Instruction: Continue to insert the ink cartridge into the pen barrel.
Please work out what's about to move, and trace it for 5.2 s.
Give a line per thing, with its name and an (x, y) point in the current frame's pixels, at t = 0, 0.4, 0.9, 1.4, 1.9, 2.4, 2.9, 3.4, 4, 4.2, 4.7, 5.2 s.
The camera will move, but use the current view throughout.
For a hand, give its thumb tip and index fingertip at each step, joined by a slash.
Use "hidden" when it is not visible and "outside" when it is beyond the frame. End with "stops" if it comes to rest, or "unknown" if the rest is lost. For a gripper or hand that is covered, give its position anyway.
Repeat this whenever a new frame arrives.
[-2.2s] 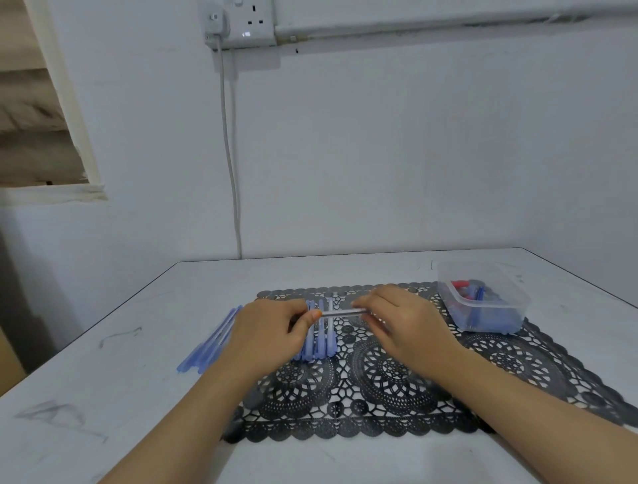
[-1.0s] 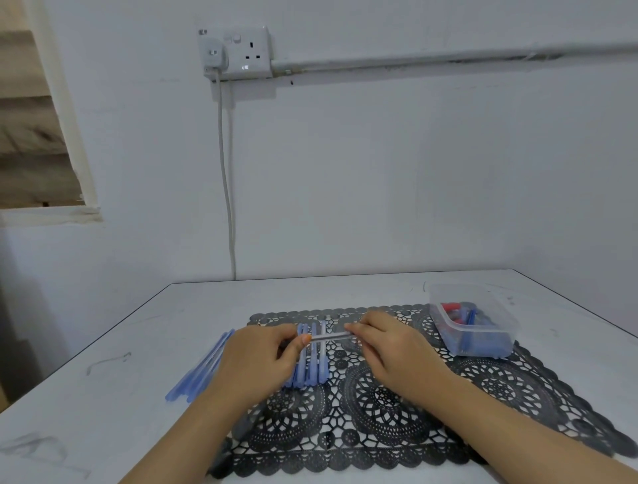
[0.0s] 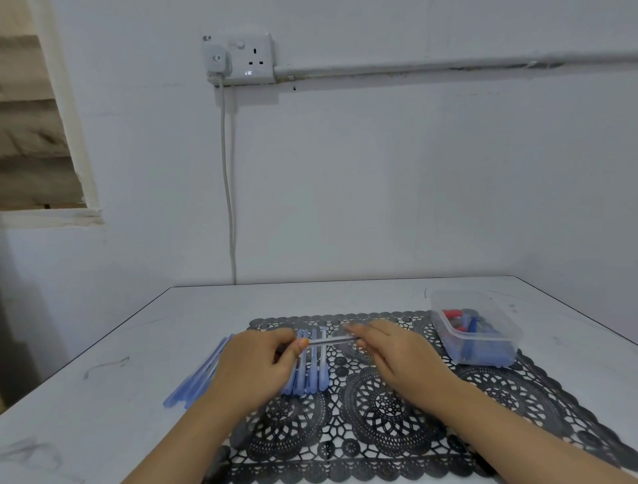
translucent blue pen barrel: (313, 342) (302, 331) (300, 331) (299, 331) (306, 336) (307, 338) (310, 345) (305, 342) stops
dark ink cartridge: hidden (344, 321) (341, 321) (341, 322) (333, 331) (334, 334) (337, 343) (359, 333) (427, 363) (428, 368) (432, 375) (431, 375)
left hand: (306, 333)/(282, 361) (292, 321)/(274, 346) (290, 321)/(273, 350) (289, 320)/(271, 349) (297, 324)/(275, 353) (299, 325)/(278, 352) (302, 329)/(279, 356) (297, 326)/(273, 354) (298, 325)/(280, 344) (295, 324)/(279, 346) (294, 331)/(285, 338) (294, 331)/(279, 343)
right hand: (361, 342)/(342, 324) (361, 335)/(373, 333) (369, 356)/(364, 345) (364, 350)/(361, 339) (364, 353)/(340, 315) (368, 356)/(341, 322) (356, 348)/(351, 344) (395, 352)/(371, 336) (423, 331)/(410, 333) (421, 358)/(414, 361) (435, 376)/(423, 372) (434, 366)/(418, 366)

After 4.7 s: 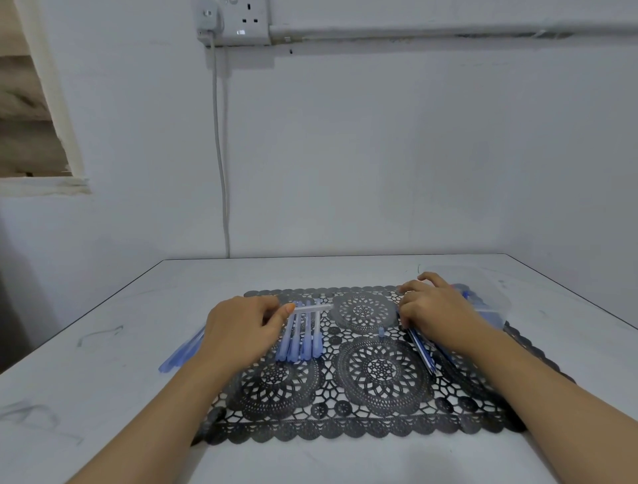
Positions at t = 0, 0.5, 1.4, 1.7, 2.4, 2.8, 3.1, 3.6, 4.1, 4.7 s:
blue ink cartridge: hidden hidden hidden hidden (454, 254) (396, 257) (419, 294) (423, 295) (423, 296) (364, 300)
left hand: (289, 299)/(279, 307) (289, 300)/(274, 312) (289, 294)/(268, 319) (289, 295)/(269, 321) (290, 295)/(269, 320) (289, 293)/(272, 314) (288, 291)/(270, 315) (292, 292)/(269, 320) (296, 297)/(272, 322) (303, 300)/(276, 326)
right hand: (425, 345)/(414, 341) (424, 336)/(409, 336) (443, 296)/(465, 295) (444, 297)/(462, 296) (458, 275)/(438, 266) (398, 261)/(400, 258) (387, 309)/(341, 275) (366, 313)/(340, 292) (362, 302)/(341, 294) (353, 295)/(347, 295)

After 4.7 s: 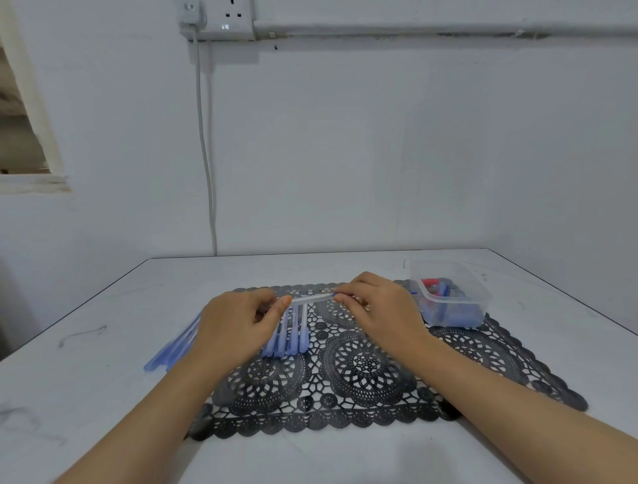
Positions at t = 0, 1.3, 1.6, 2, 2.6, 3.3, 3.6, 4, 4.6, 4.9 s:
blue ink cartridge: (349, 295) (330, 301) (313, 306) (309, 306) (307, 305) (308, 306) hidden hidden hidden hidden
small blue pen tip: hidden hidden hidden hidden (363, 323) (340, 301) (339, 302) (337, 300) stops
right hand: (338, 290)/(332, 290) (338, 297)/(332, 292) (341, 301)/(321, 298) (342, 300)/(330, 286) (352, 321)/(351, 316) (342, 296)/(333, 295) (341, 300)/(330, 295) (337, 300)/(327, 293) (340, 285)/(329, 285) (338, 291)/(333, 303)

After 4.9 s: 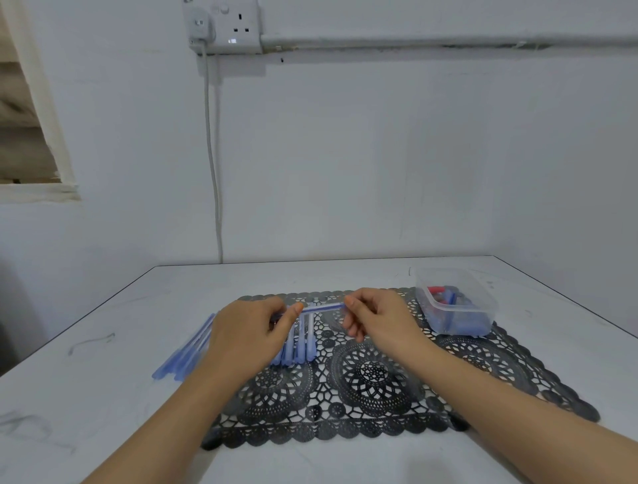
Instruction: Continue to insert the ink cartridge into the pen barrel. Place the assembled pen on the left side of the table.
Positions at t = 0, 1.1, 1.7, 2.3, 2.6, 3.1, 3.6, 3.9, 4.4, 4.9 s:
translucent blue pen barrel: (307, 309) (306, 308) (310, 309) (306, 309) (283, 296) (239, 326) (243, 329) (240, 328) (244, 319) (244, 319)
translucent blue pen barrel: (311, 334) (311, 334) (311, 334) (311, 334) (311, 334) (311, 334) (310, 332) (311, 333) (326, 334) (335, 345)
small blue pen tip: (346, 304) (343, 303) (348, 306) (348, 313) (319, 286) hidden hidden hidden hidden hidden
left hand: (303, 301)/(272, 332) (298, 301)/(272, 330) (307, 304)/(277, 332) (307, 308)/(291, 308) (269, 306)/(266, 302) (238, 329)/(224, 335) (242, 331)/(230, 335) (237, 334)/(229, 333) (261, 326)/(252, 304) (264, 331)/(253, 310)
right hand: (345, 299)/(340, 311) (343, 297)/(338, 307) (345, 297)/(347, 320) (341, 297)/(358, 327) (334, 309)/(333, 330) (327, 344)/(308, 336) (328, 347)/(301, 332) (325, 350)/(307, 346) (323, 352)/(327, 360) (323, 350)/(321, 335)

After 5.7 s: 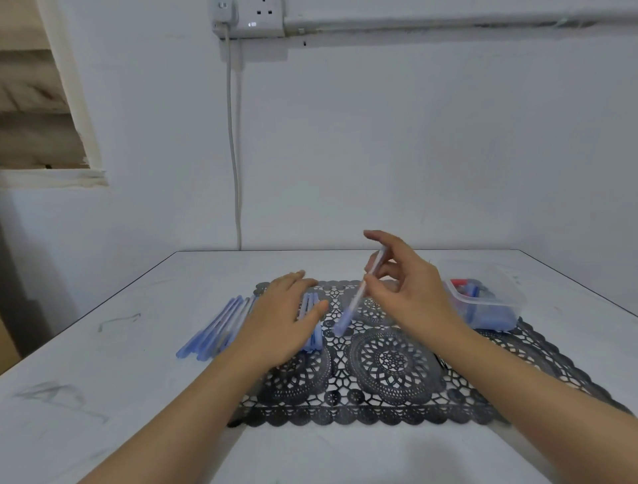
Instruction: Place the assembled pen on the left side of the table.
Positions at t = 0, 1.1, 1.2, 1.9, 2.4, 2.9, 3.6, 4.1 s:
translucent blue pen barrel: (363, 289) (337, 291) (338, 292) (333, 297) (337, 302) (327, 297) (324, 299) (323, 300)
left hand: (325, 297)/(320, 275) (328, 289)/(326, 292) (331, 291)/(327, 294) (329, 293)/(323, 305) (335, 296)/(329, 305) (325, 293)/(320, 295) (321, 298)/(301, 307) (319, 296)/(290, 314)
right hand: (368, 275)/(361, 233) (366, 284)/(367, 284) (366, 288)/(367, 288) (366, 297)/(351, 288) (362, 297)/(358, 286) (359, 291)/(351, 282) (376, 310)/(361, 300) (357, 301)/(351, 301)

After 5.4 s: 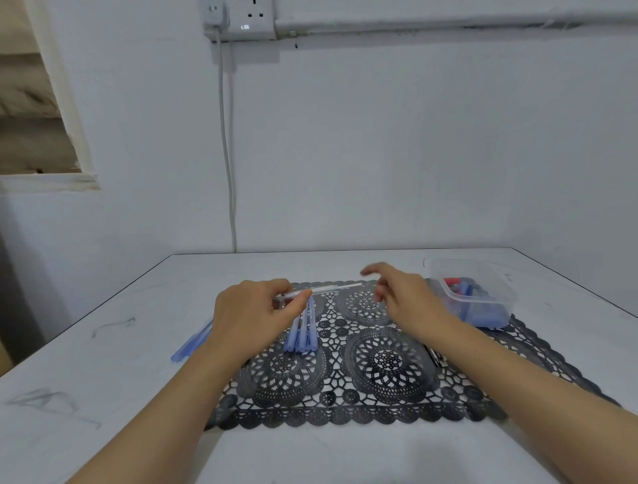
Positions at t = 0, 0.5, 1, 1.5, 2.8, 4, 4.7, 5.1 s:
white ink cartridge: (346, 286) (347, 288) (347, 290) (348, 291) (358, 292) (418, 333) stops
right hand: (382, 287)/(358, 268) (373, 318)/(347, 306) (369, 325)/(354, 328) (373, 288)/(359, 281) (401, 306)/(376, 290) (411, 294)/(397, 306) (446, 287)/(466, 285) (451, 284)/(467, 283)

